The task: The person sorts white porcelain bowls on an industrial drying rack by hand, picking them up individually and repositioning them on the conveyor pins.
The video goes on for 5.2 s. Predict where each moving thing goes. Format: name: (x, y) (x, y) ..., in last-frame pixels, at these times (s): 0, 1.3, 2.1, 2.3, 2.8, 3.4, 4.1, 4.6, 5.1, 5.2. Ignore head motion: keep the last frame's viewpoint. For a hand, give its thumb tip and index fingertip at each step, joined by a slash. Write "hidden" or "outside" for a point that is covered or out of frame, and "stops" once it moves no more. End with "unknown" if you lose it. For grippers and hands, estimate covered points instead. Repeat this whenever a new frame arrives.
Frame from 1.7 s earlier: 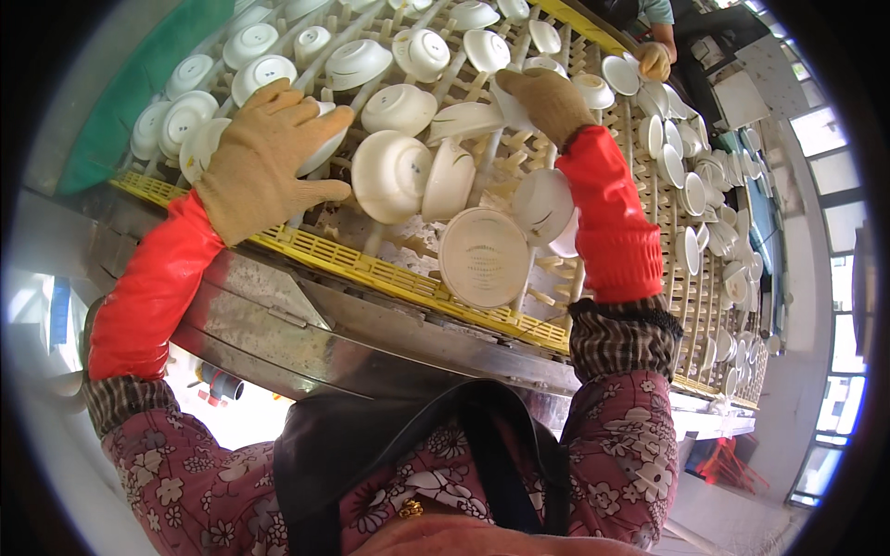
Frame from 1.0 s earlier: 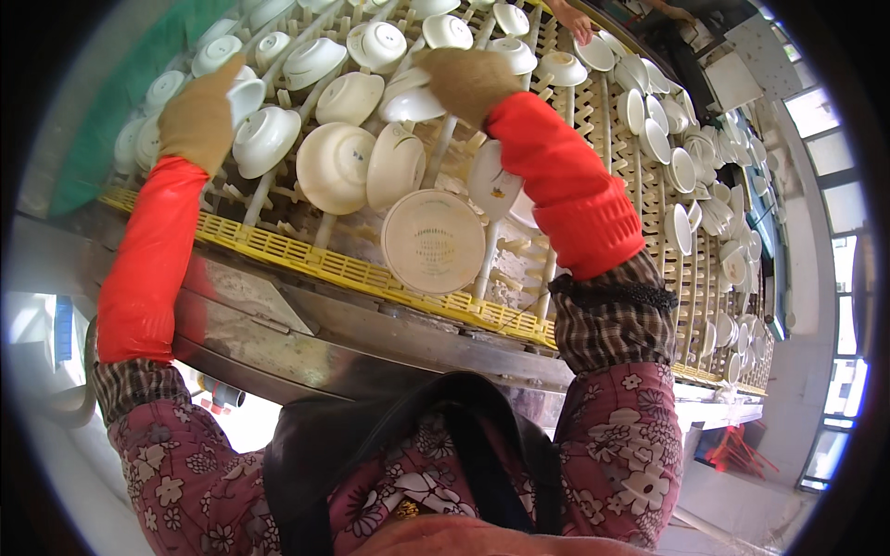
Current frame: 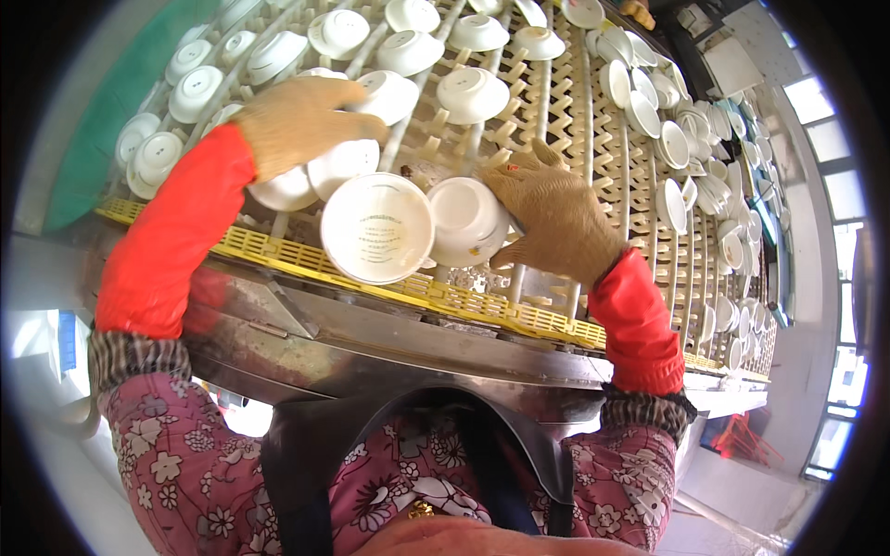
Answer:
white bowl with printed film: (377, 228) (342, 194) (374, 139) (544, 265) (558, 276) (558, 276) (558, 276) (558, 276) (544, 273) (534, 282)
white bowl with flower print: (463, 220) (453, 216) (453, 216) (474, 200) (388, 160) (431, 181) (400, 158) (382, 145) (394, 165) (394, 165)
white porcelain bowl: hidden (649, 126) (649, 126) (642, 120) (626, 129) (607, 188) stops
white porcelain bowl: hidden (682, 151) (682, 151) (682, 151) (682, 151) (655, 124) (649, 157) (602, 164) stops
white porcelain bowl: hidden hidden (680, 190) (680, 190) (680, 190) (680, 190) (680, 190) (654, 205) (709, 310) (709, 310)
left hand: (364, 157)/(350, 110) (344, 264)/(329, 217) (326, 165)/(334, 137) (477, 241)/(466, 178) (343, 156)/(367, 106) (503, 279)/(521, 267) (475, 200)/(483, 147) (375, 191)/(370, 146) (531, 266)/(520, 235) (523, 263)/(513, 238)
right hand: (492, 261)/(480, 192) (650, 214)/(663, 224) (600, 142)/(625, 136) (604, 141)/(621, 143) (606, 107)/(582, 100) (620, 142)/(635, 140) (649, 157)/(637, 142) (640, 200)/(635, 190) (581, 329)/(568, 247) (561, 333)/(548, 246)

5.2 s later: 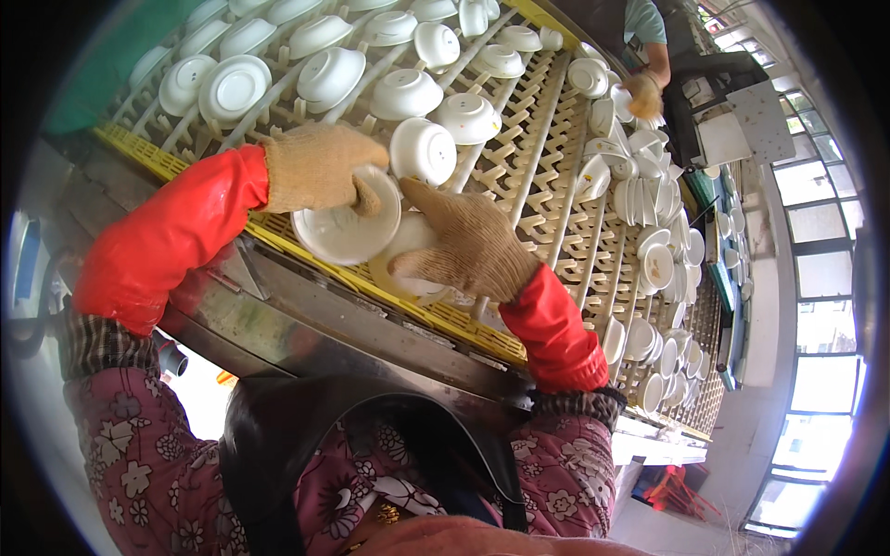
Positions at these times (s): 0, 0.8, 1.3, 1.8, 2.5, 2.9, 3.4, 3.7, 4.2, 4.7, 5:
white bowl with printed film: (346, 214) (273, 73) (498, 223) (536, 257) (618, 265) (530, 198) (612, 272) (599, 262) (461, 110) (442, 106) (442, 106)
deep white bowl: (410, 260) (482, 245) (569, 284) (641, 321) stops
small white cup: hidden hidden hidden (710, 242) (710, 242) (710, 242) (710, 242) (710, 242) (710, 242) (661, 188) (585, 228)
stained white bowl: hidden hidden hidden (730, 341) (730, 341) (730, 341) (730, 341) (730, 341) (730, 341) (670, 289) (658, 332)
left hand: (369, 215)/(372, 192) (252, 65)/(255, 61) (451, 164)/(441, 158) (513, 187)/(493, 173) (570, 245)/(595, 202) (439, 175)/(446, 157) (573, 254)/(552, 193) (568, 229)/(563, 193) (444, 95)/(412, 78) (610, 179)/(611, 166) (540, 170)/(498, 179)
right hand: (394, 297)/(407, 205) (489, 238)/(483, 203) (482, 225)/(516, 183) (457, 226)/(510, 210) (445, 227)/(453, 196) (465, 239)/(438, 241) (479, 279)/(483, 249) (506, 261)/(512, 247) (740, 400)/(742, 378) (588, 284)/(598, 280) (614, 297)/(616, 277)

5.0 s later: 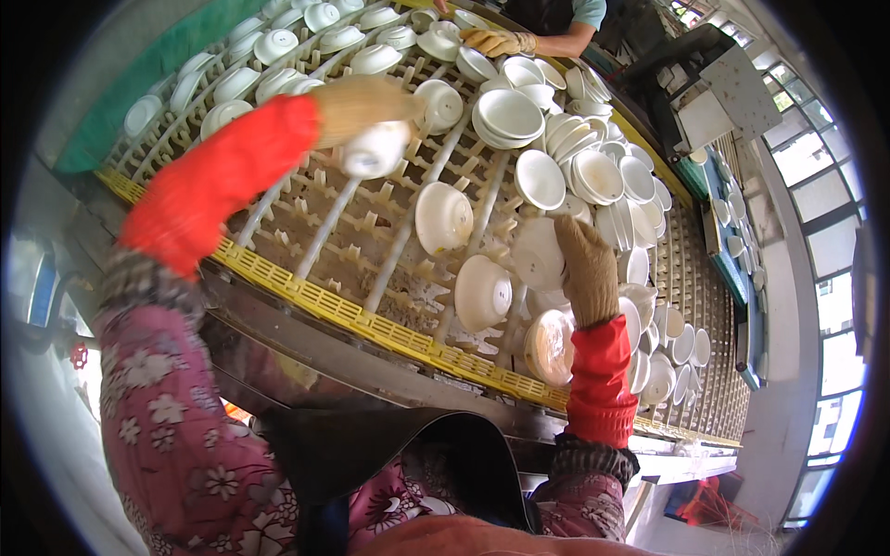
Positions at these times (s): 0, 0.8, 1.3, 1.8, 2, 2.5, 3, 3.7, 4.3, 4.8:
small white cup: (375, 149) (284, 209) (270, 181) (257, 155) stops
stained white bowl: (540, 253) (312, 108) stops
white porcelain bowl: (540, 179) (496, 153) (454, 152) (341, 124) stops
white bowl with orange residue: hidden hidden (449, 238) (427, 240) (377, 250) (222, 150) (232, 131) stops
white porcelain bowl: hidden hidden hidden (519, 189) (482, 181) (382, 184) hidden hidden (358, 132) (347, 136)
left hand: (424, 136)/(399, 155) (328, 178)/(311, 181) (366, 208)/(357, 187) (396, 299)/(389, 283) (387, 257)/(394, 241) (241, 141)/(231, 128) (352, 207)/(396, 196) (346, 176)/(383, 167) (333, 134)/(354, 115) (327, 137)/(347, 114)
right hand: (550, 254)/(548, 232) (481, 185)/(505, 190) (478, 166)/(469, 151) (496, 219)/(514, 212) (493, 185)/(496, 163) (485, 234)/(507, 226) (473, 260)/(490, 231) (564, 261)/(581, 251) (460, 146)/(470, 132) (581, 182)/(587, 174)

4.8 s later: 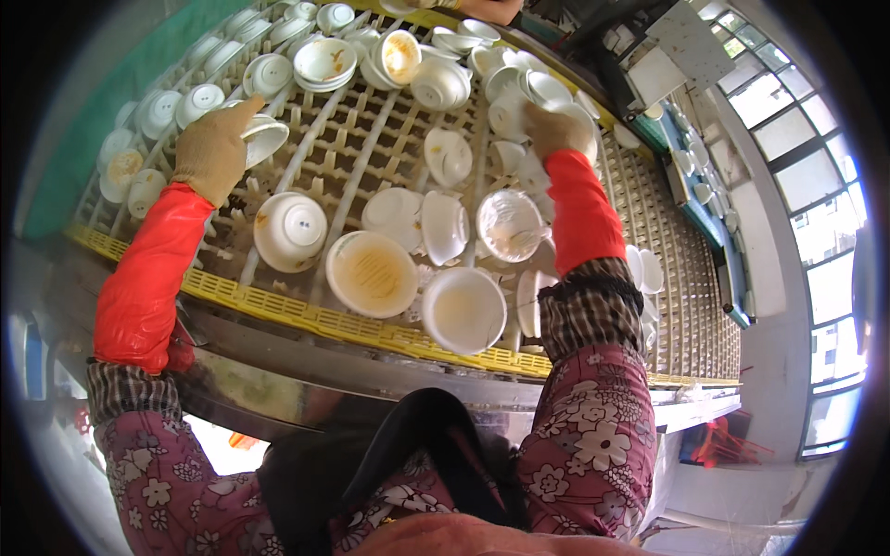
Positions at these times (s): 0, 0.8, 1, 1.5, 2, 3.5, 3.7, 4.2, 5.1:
white porcelain bowl: (261, 142) (185, 179) stops
white bowl with plastic film: (509, 224) (388, 149) (398, 196) (416, 183) (392, 215) (261, 108) stops
left hand: (240, 147)/(259, 115) (341, 160)/(346, 150) (406, 181)/(405, 180) (416, 179)/(416, 171) (399, 200)/(415, 181) (281, 174)/(277, 160) (320, 281)/(327, 234) (321, 227)/(299, 215) (440, 237)/(450, 188)
right hand: (533, 148)/(537, 139) (388, 203)/(451, 137) (390, 203)/(430, 159) (431, 188)/(448, 165) (391, 204)/(423, 183) (722, 361)/(711, 317) (700, 332)/(687, 308) (451, 194)/(476, 158) (442, 222)/(456, 213)

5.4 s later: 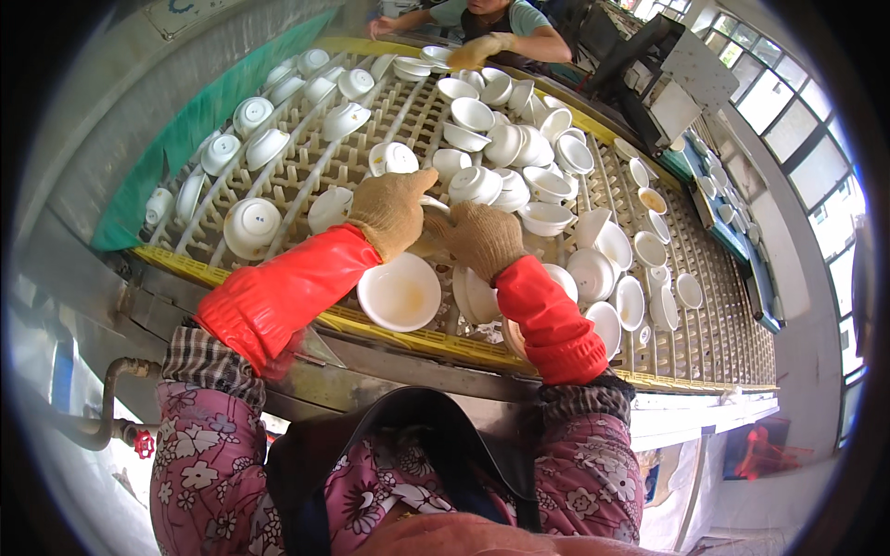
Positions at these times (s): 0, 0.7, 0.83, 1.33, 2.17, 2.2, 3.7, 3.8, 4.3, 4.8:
white bowl with plastic film: (432, 208) (464, 228) (450, 242) (459, 191) (482, 197) (483, 196) (314, 114) (318, 103) hidden hidden
white porcelain bowl: hidden hidden hidden (550, 223) (550, 223) (550, 223) (550, 223) (550, 223) (550, 223) (532, 213)
left hand: (419, 224)/(432, 202) (449, 238)/(440, 241) (452, 242)/(442, 241) (434, 181)/(459, 158) (474, 199)/(472, 187) (475, 194)/(473, 186) (303, 167)/(299, 161) (317, 150)/(313, 143) (364, 191)/(350, 168) (368, 140)/(348, 141)
right hand: (424, 243)/(451, 248) (434, 280)/(447, 280) (407, 289)/(421, 289) (489, 211)/(463, 219) (446, 290)/(443, 259) (444, 290)/(445, 260) (764, 348)/(744, 324) (753, 340)/(730, 319) (547, 270)/(570, 212) (513, 254)/(517, 231)

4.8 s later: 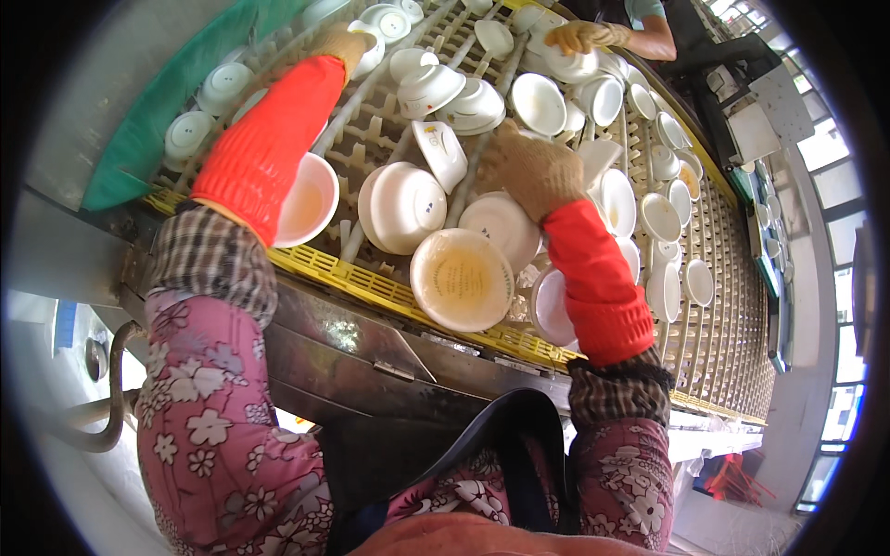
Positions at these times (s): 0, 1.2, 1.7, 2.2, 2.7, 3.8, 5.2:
left hand: (365, 54)/(352, 56) (286, 113)/(260, 112) (255, 124)/(267, 101) (280, 90)/(270, 99) (271, 104)/(267, 93) (389, 151)/(368, 160) (338, 66)/(343, 45)
right hand: (501, 180)/(511, 159) (462, 116)/(476, 84) (510, 147)/(521, 144) (483, 174)/(475, 154) (411, 261)/(428, 222) (628, 300)/(625, 278) (678, 297)/(681, 298)

